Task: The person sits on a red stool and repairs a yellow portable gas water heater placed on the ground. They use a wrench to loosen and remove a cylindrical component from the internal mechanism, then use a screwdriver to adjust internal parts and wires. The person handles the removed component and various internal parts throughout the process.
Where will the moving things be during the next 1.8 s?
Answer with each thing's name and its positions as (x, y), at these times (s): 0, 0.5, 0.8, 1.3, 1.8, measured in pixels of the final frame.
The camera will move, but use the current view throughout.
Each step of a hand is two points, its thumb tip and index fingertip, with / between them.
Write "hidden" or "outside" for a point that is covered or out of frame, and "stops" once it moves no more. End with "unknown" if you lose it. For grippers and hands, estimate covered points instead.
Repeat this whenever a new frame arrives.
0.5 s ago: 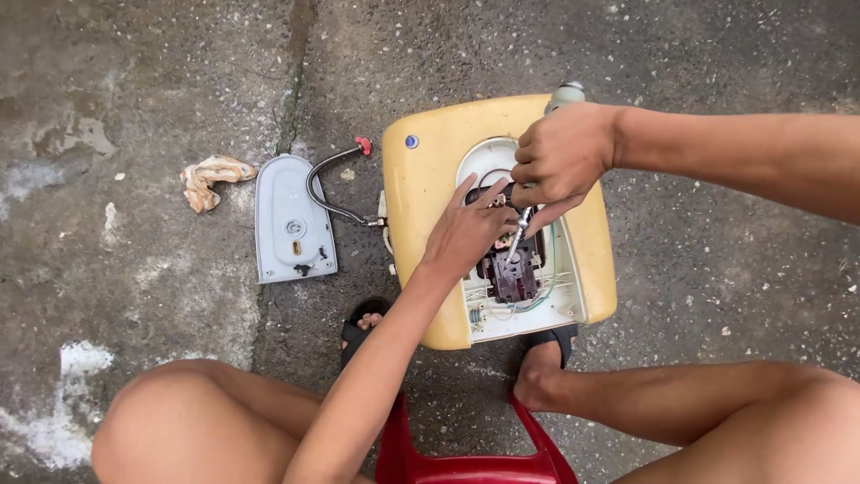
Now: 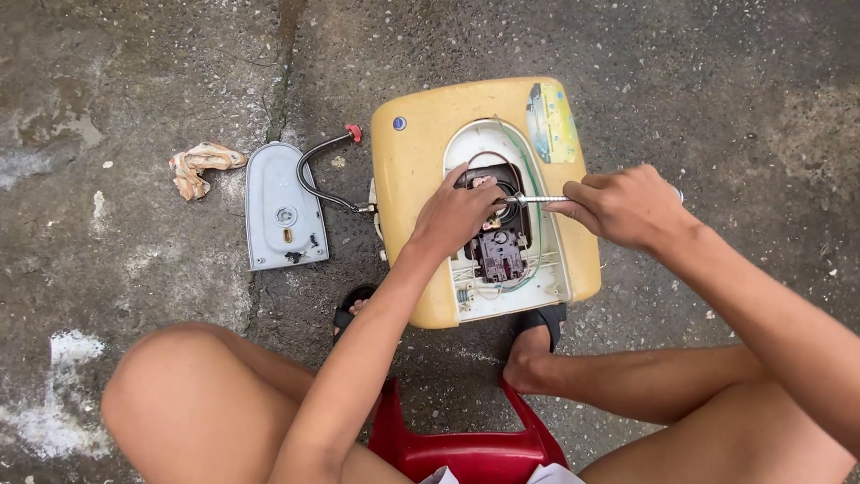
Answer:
metal wrench with gray-green handle: (591, 199) (604, 219) (582, 216) (551, 204) (560, 170)
left hand: (502, 209)/(495, 203) (493, 212)/(499, 206) (489, 219)/(503, 213) (501, 207)/(499, 206) (508, 199)/(522, 193)
right hand: (555, 208)/(589, 206) (563, 226)/(597, 228) (543, 229)/(563, 224) (513, 215)/(512, 192) (535, 172)/(572, 168)

